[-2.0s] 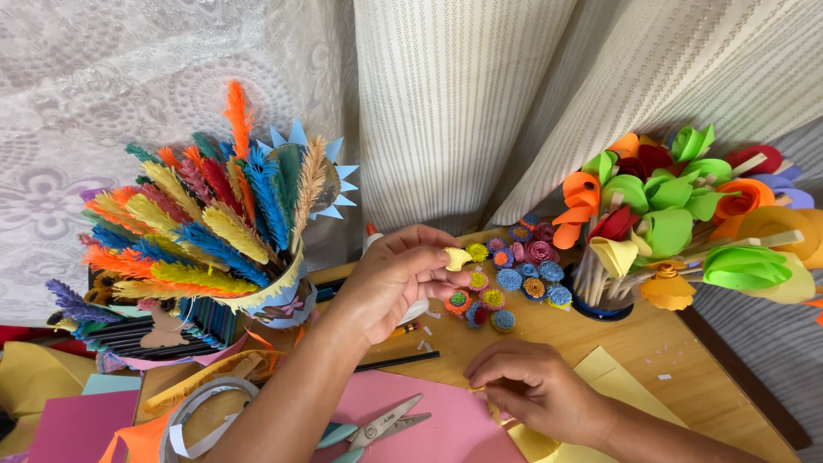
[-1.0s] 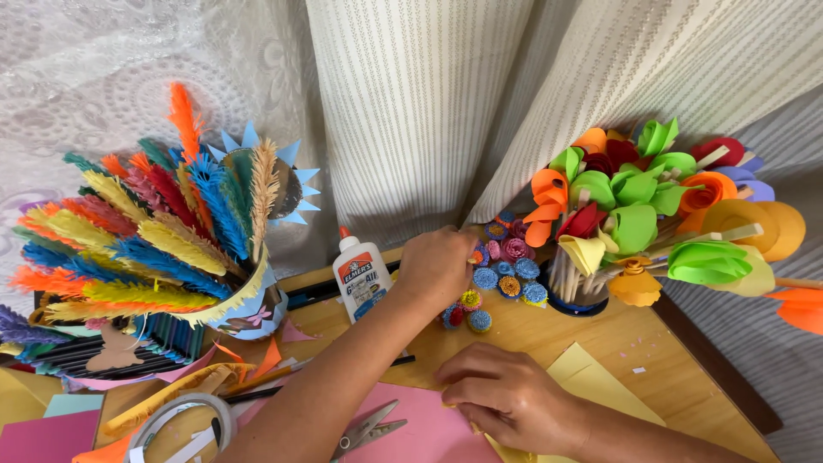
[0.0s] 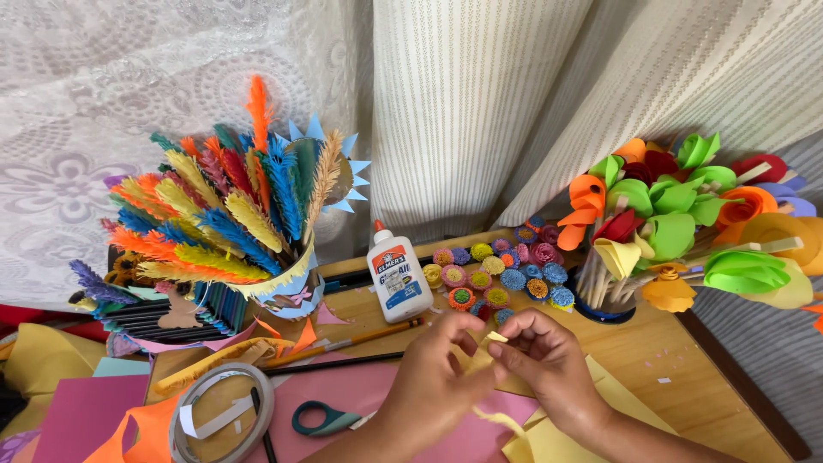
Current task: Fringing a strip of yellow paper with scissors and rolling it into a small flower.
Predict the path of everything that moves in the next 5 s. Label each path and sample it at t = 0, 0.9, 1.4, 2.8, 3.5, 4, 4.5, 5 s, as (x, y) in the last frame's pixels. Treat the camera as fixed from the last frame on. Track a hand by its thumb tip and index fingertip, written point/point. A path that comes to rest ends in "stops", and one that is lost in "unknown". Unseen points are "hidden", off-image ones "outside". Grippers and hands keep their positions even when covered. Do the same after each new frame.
fringed yellow paper strip: (485, 364) (485, 408) (485, 402) (456, 335) (464, 312) (404, 343) (360, 409) (409, 405)
small pale yellow paper flower: (492, 265) (492, 265) (492, 265) (492, 265) (492, 265) (492, 265) (491, 261) (501, 304)
left hand: (505, 367)/(486, 333) (476, 359)/(472, 356) (472, 346)/(469, 341) (434, 348)/(447, 346) (480, 369)/(476, 359) (397, 276)/(394, 292) (416, 349)/(392, 369) (450, 378)/(444, 383)
right hand: (493, 350)/(503, 340) (493, 346)/(485, 334) (490, 355)/(480, 339) (551, 300)/(549, 294) (493, 365)/(492, 364) (502, 278)/(494, 260) (496, 270)/(488, 262) (510, 314)/(495, 287)

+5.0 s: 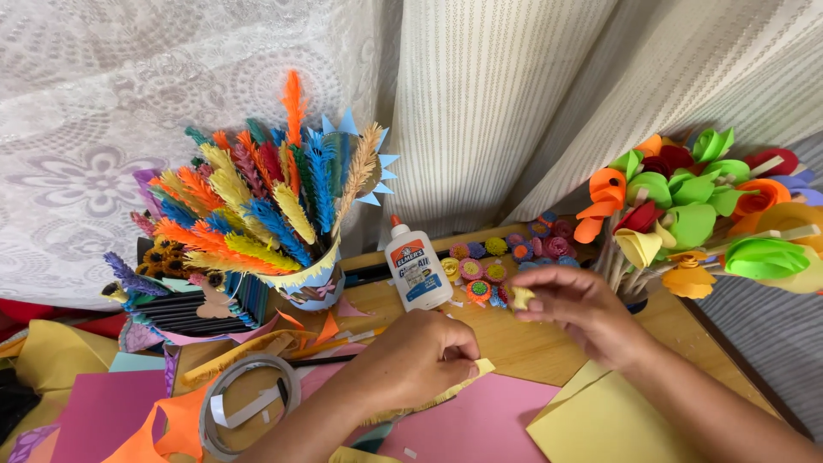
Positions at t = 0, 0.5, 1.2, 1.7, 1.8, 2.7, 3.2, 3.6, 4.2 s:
fringed yellow paper strip: (435, 396) (464, 372) (470, 370) (483, 413) (485, 419) (353, 384) (347, 387) stops
small pale yellow paper flower: (521, 298) (531, 315) (536, 327) (527, 362) (526, 368) (531, 307) (518, 286) (508, 270) (508, 270)
left hand: (475, 370)/(469, 375) (485, 355)/(484, 355) (492, 352)/(487, 358) (479, 406)/(478, 411) (478, 411)/(478, 418) (488, 405)/(484, 415) (478, 404)/(483, 415) stops
right hand: (530, 308)/(514, 282) (546, 309)/(517, 305) (552, 323)/(535, 312) (504, 385)/(495, 364) (510, 389)/(496, 378) (530, 315)/(516, 310) (497, 266)/(494, 251) (531, 247)/(512, 242) (521, 274)/(523, 264)

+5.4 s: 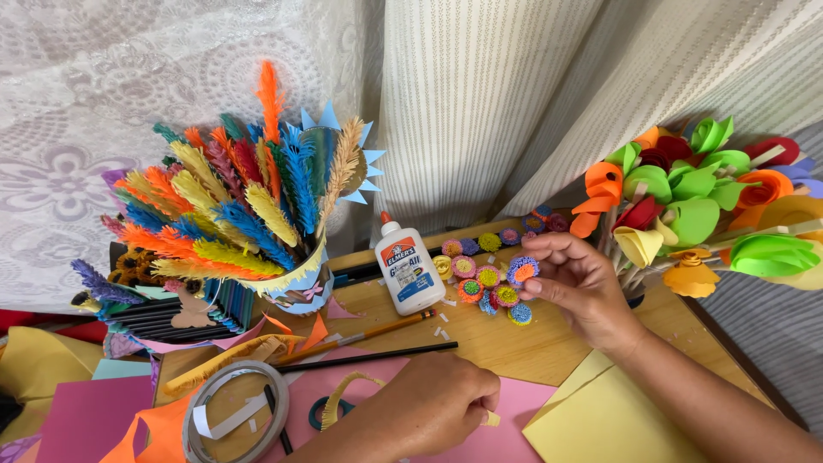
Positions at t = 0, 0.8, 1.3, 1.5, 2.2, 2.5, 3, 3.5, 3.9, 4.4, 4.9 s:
fringed yellow paper strip: (339, 388) (338, 389) (339, 388) (339, 388) (339, 389) (338, 390) (338, 390) (338, 392) (478, 347) (473, 341) (450, 353)
small lavender-blue paper flower with orange center: (523, 271) (515, 248) (502, 260) (501, 258) stops
left hand: (485, 408)/(480, 418) (484, 408)/(482, 415) (482, 406)/(480, 415) (477, 404)/(482, 414) (477, 403)/(482, 412) (476, 402)/(483, 413) (477, 402)/(482, 412) (477, 404)/(483, 413) (478, 341)/(477, 346) (470, 344)/(469, 346) (455, 361)/(453, 358)
right hand: (529, 288)/(528, 247) (517, 249)/(507, 236) (508, 263)/(502, 262) (507, 274)/(501, 267) (501, 273)/(506, 275) (518, 267)/(508, 263) (538, 340)/(518, 299) (522, 385)/(505, 308) (519, 343)/(497, 346) (477, 346)/(474, 349) (462, 361)/(462, 362)

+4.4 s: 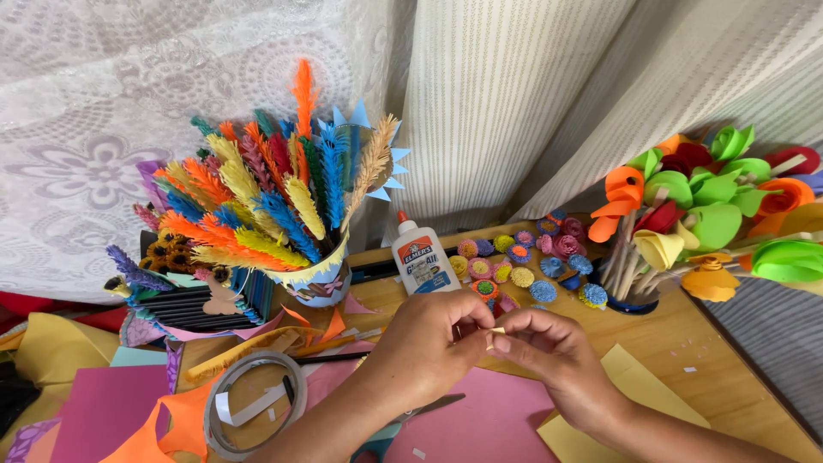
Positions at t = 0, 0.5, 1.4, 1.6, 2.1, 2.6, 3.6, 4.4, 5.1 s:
fringed yellow paper strip: (492, 336) (469, 348) (480, 341) (488, 333) (490, 340) (480, 384) (471, 386) (473, 389) (477, 389)
left hand: (491, 339)/(490, 340) (474, 355)/(472, 352) (468, 351)/(468, 362) (478, 344)/(474, 354) (467, 356)/(477, 337) (489, 323)/(489, 321) (496, 327)/(493, 325) (500, 330)/(497, 324) (499, 325)/(500, 324)
right hand: (496, 342)/(493, 345) (480, 356)/(480, 357) (486, 352)/(476, 358) (490, 348)/(485, 343) (514, 330)/(518, 318) (500, 338)/(503, 329) (501, 333)/(500, 327) (502, 332)/(504, 326) (503, 337)/(507, 321)

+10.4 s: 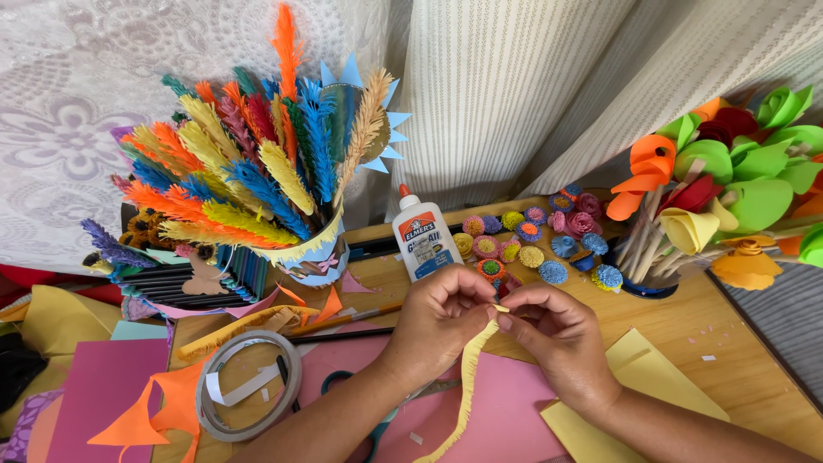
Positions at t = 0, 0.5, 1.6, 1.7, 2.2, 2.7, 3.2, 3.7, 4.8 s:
fringed yellow paper strip: (468, 374) (467, 378) (464, 382) (465, 381) (460, 375) (460, 404) (439, 404) (488, 335) (489, 334)
left hand: (496, 309)/(492, 298) (498, 308)/(495, 304) (499, 307)/(497, 302) (499, 305)/(498, 301) (500, 322)/(495, 266) (504, 353)/(530, 261) (514, 338)/(518, 247) (528, 335)/(509, 256) (517, 331)/(515, 274)
right hand: (500, 321)/(505, 308) (504, 318)/(505, 306) (504, 318)/(508, 307) (502, 318)/(506, 304) (505, 340)/(504, 294) (522, 366)/(508, 339) (533, 341)/(525, 325) stops

